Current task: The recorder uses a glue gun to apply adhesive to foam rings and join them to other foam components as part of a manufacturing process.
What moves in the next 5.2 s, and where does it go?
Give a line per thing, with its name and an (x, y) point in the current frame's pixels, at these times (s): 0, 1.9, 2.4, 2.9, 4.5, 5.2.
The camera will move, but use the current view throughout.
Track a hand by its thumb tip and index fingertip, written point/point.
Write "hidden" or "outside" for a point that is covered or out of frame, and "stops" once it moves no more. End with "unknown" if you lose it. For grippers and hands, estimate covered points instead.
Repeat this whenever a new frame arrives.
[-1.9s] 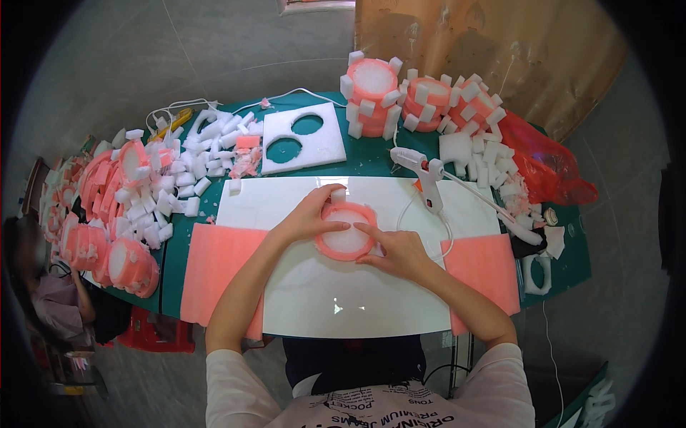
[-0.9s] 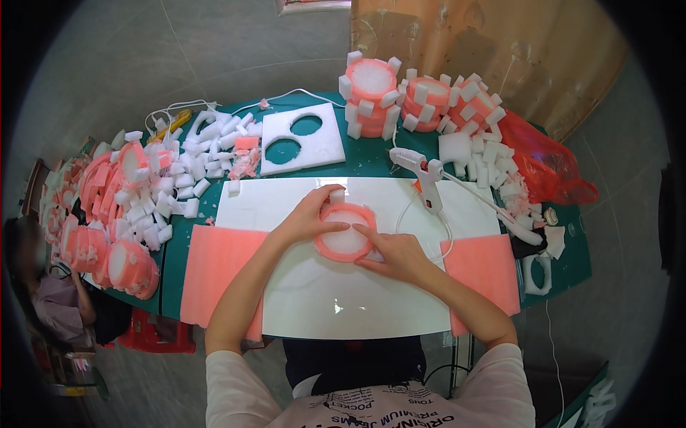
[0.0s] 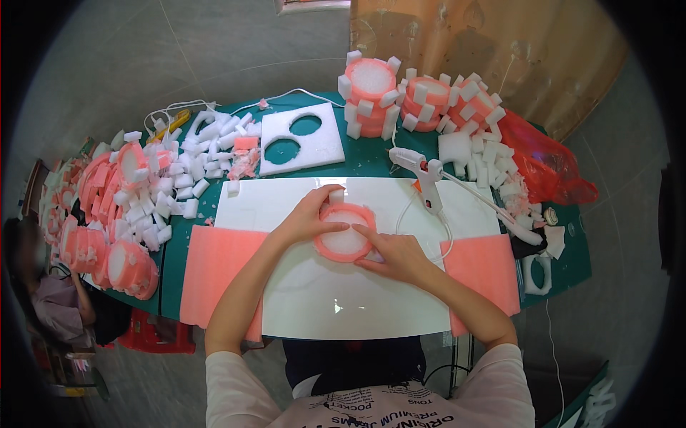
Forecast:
left hand: (344, 228)/(340, 189) (344, 229)/(344, 192) (345, 228)/(344, 192) (345, 227)/(343, 192) (342, 214)/(344, 190) (340, 213)/(344, 190)

